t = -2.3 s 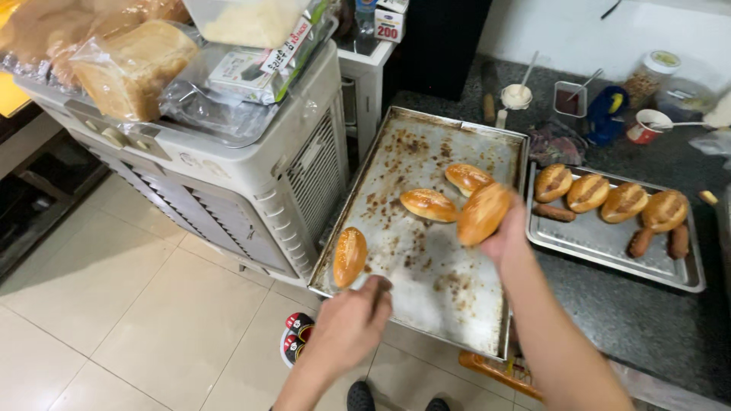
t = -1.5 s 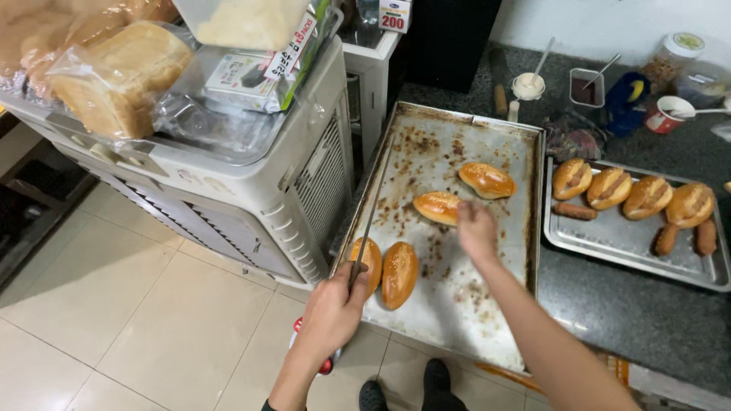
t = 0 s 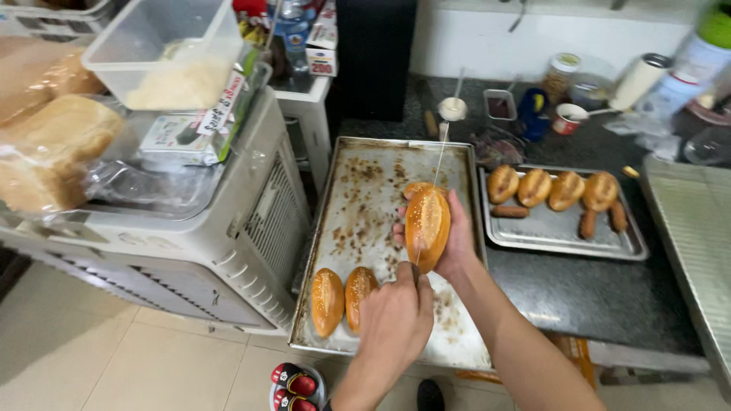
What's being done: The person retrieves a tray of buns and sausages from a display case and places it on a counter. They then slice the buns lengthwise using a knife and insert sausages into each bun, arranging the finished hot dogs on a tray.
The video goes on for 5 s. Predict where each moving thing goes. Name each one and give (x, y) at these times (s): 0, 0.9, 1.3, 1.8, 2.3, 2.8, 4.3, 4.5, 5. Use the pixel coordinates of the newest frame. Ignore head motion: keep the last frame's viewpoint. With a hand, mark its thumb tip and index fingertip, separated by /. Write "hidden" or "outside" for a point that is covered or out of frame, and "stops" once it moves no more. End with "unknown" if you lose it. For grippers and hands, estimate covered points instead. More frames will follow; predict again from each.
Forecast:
long serrated knife: (433, 194) (437, 245) (454, 240) (455, 254) (468, 275) (459, 274) (374, 234) (388, 203) (402, 188)
sesame bun: (427, 228) (443, 250) (459, 246) (466, 246) (481, 229) (468, 230) (404, 295) stops
left hand: (424, 277)/(410, 283) (442, 306)/(423, 301) (459, 305)/(441, 304) (467, 300)/(450, 300) (472, 304)/(456, 309) (466, 308)/(454, 312) (369, 286)/(365, 287) (386, 254)/(383, 258) (409, 227)/(403, 237)
right hand: (456, 190)/(410, 196) (454, 208)/(420, 213) (462, 206)/(430, 212) (469, 205)/(435, 213) (483, 193)/(451, 196) (476, 193)/(444, 196) (432, 235)/(432, 235) (458, 186)/(455, 190) (421, 178)/(423, 187)

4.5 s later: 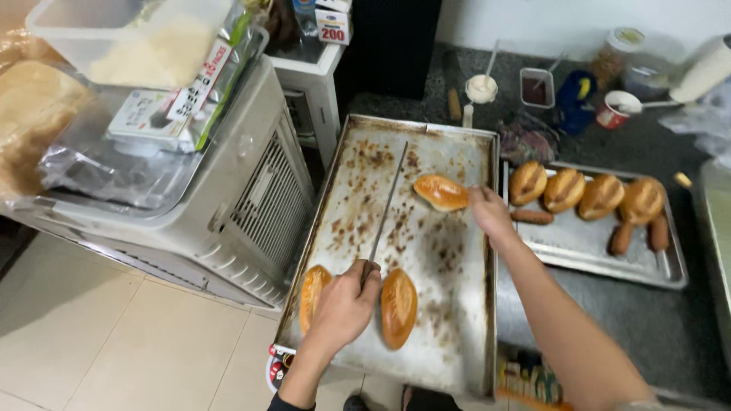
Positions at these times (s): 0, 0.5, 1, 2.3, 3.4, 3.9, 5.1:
long serrated knife: (386, 212) (411, 185) (412, 193) (477, 275) (494, 301) (493, 306) (391, 298)
sesame bun: (442, 192) (443, 189) (446, 190) (465, 268) (494, 249) (495, 253) (426, 292)
left hand: (377, 273)/(374, 274) (409, 239)/(402, 249) (403, 247)/(398, 254) (458, 343)/(442, 337) (486, 345)/(465, 342) (488, 348)/(468, 347) (372, 352)/(367, 352)
right hand: (476, 188)/(471, 190) (436, 172)/(437, 181) (454, 167)/(430, 173) (500, 228)/(458, 224) (515, 215)/(484, 215) (517, 215)/(488, 220) (440, 258)/(439, 257)

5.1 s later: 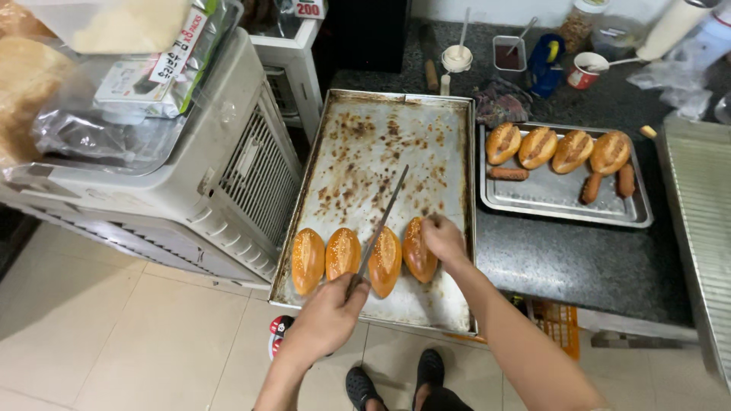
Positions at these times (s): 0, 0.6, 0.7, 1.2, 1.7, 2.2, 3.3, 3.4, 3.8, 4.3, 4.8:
long serrated knife: (378, 232) (552, 257) (568, 256) (573, 256) (582, 249) stops
sesame bun: (419, 249) (401, 246) (401, 246) (401, 246) (401, 246) (401, 246) (417, 243) (420, 247) (437, 230) (452, 219) (464, 214)
sausage: (507, 174) (507, 174) (507, 174) (507, 174) (514, 165) (517, 169) (410, 236) (413, 233) (444, 219) (452, 212) (463, 207)
left hand: (365, 286)/(362, 290) (525, 269)/(514, 258) (547, 263)/(540, 253) (549, 252)/(543, 246) (501, 173)/(504, 167) (511, 171)/(507, 164) (416, 242)/(411, 248) (417, 238)/(409, 246) (442, 228)/(442, 224) (462, 223)/(445, 210) (456, 217)/(451, 194)
right hand: (429, 215)/(429, 215) (688, 258)/(674, 266) (692, 257)/(678, 261) (681, 219)/(662, 226) (646, 208)/(629, 216) (635, 212)/(617, 220) (425, 232)/(426, 235) (425, 234)/(428, 231) (453, 224)/(446, 208) (466, 221)/(458, 200) (478, 207)/(473, 195)

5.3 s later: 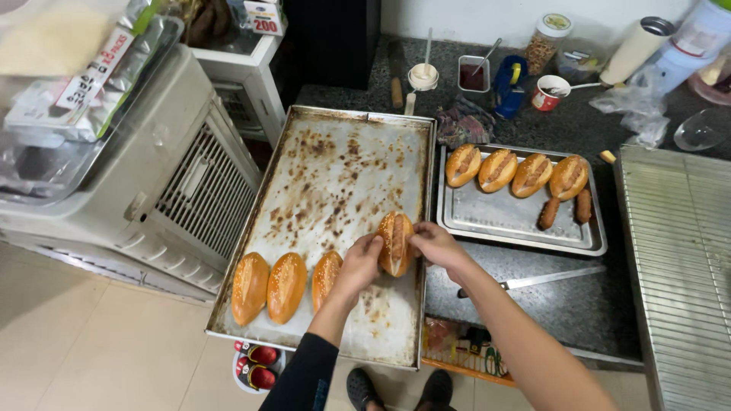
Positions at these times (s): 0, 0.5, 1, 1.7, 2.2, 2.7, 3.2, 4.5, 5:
sesame bun: (327, 280) (327, 280) (327, 280) (327, 280) (327, 280) (327, 280) (337, 286) (376, 261) (371, 288)
sausage: (548, 212) (548, 212) (548, 212) (563, 211) (512, 201) (303, 288) (302, 304) (370, 262) (372, 285)
left hand: (380, 236)/(378, 233) (388, 223)/(375, 209) (550, 213)/(545, 213) (568, 220)/(554, 214) (520, 211)/(503, 212) (309, 292)/(305, 300) (305, 315)/(301, 324) (368, 274)/(361, 272) (348, 289)/(350, 282)
right hand: (409, 235)/(411, 232) (454, 231)/(447, 223) (649, 235)/(633, 233) (680, 225)/(659, 225) (593, 199)/(572, 200) (358, 269)/(357, 270) (334, 274)/(351, 266) (389, 262)/(389, 239) (388, 282)/(388, 276)

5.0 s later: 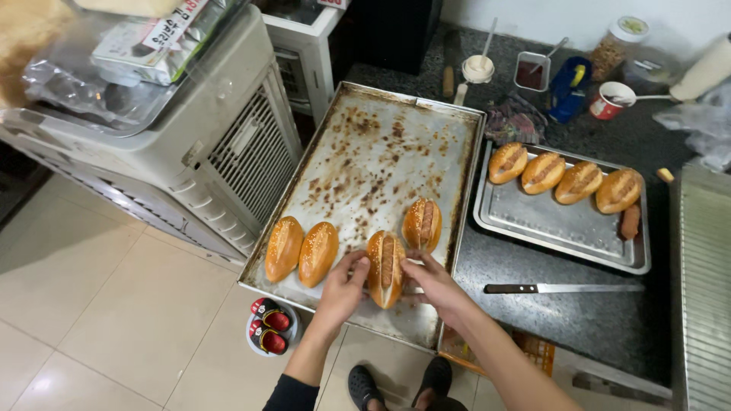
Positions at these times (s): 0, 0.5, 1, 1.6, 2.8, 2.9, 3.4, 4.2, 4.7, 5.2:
sesame bun: (318, 253) (318, 253) (318, 253) (318, 253) (318, 253) (318, 253) (318, 253) (325, 249) (328, 237) (383, 220)
sesame bun: (385, 268) (373, 245) (379, 214) (385, 211) stops
sausage: (387, 263) (372, 241) (379, 207) hidden hidden hidden (385, 210) stops
sausage: outside outside outside outside outside outside (576, 231) (282, 242) (312, 225) (386, 212)
left hand: (364, 262)/(366, 257) (377, 273)/(353, 223) (398, 242)/(375, 193) outside outside outside (597, 261)/(573, 249) (284, 256)/(275, 260) (309, 232)/(302, 228) (378, 218)/(379, 213)
right hand: (404, 263)/(403, 258) (416, 251)/(409, 245) (538, 258)/(529, 253) outside outside outside (594, 240)/(581, 244) (322, 236)/(335, 238) (330, 230)/(337, 217) (398, 210)/(392, 198)

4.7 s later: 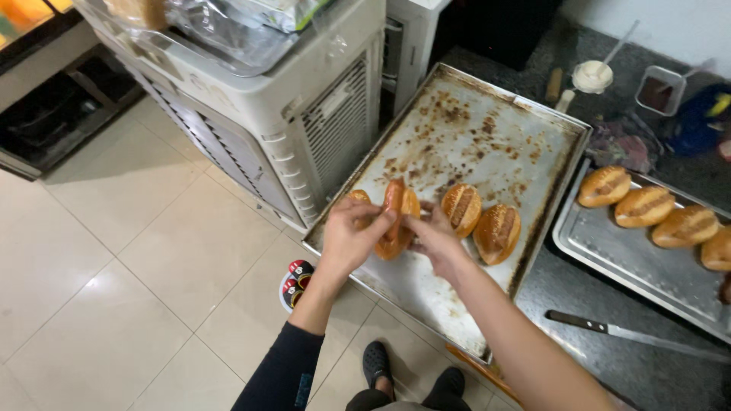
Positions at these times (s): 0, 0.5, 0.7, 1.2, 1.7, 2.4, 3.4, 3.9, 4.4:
sesame bun: (358, 200) (358, 200) (358, 200) (358, 200) (358, 200) (358, 200) (357, 214) (521, 216) outside
sesame bun: (397, 223) (466, 220) (471, 220) (468, 219) (463, 219) (401, 237) (419, 192) stops
sausage: (392, 208) (471, 214) (474, 213) (470, 216) (461, 213) (397, 231) (420, 187) stops
left hand: (391, 215)/(382, 209) (467, 218)/(466, 213) (474, 225)/(466, 213) (475, 228)/(468, 216) (465, 233)/(457, 210) (410, 263)/(376, 202) (369, 239)/(339, 182) (521, 255)/(514, 172) outside
right hand: (403, 217)/(410, 205) (483, 214)/(478, 200) (489, 217)/(483, 201) (486, 222)/(478, 203) (481, 221)/(476, 206) (426, 250)/(423, 238) (419, 246)/(420, 247) (523, 230)/(535, 208) outside

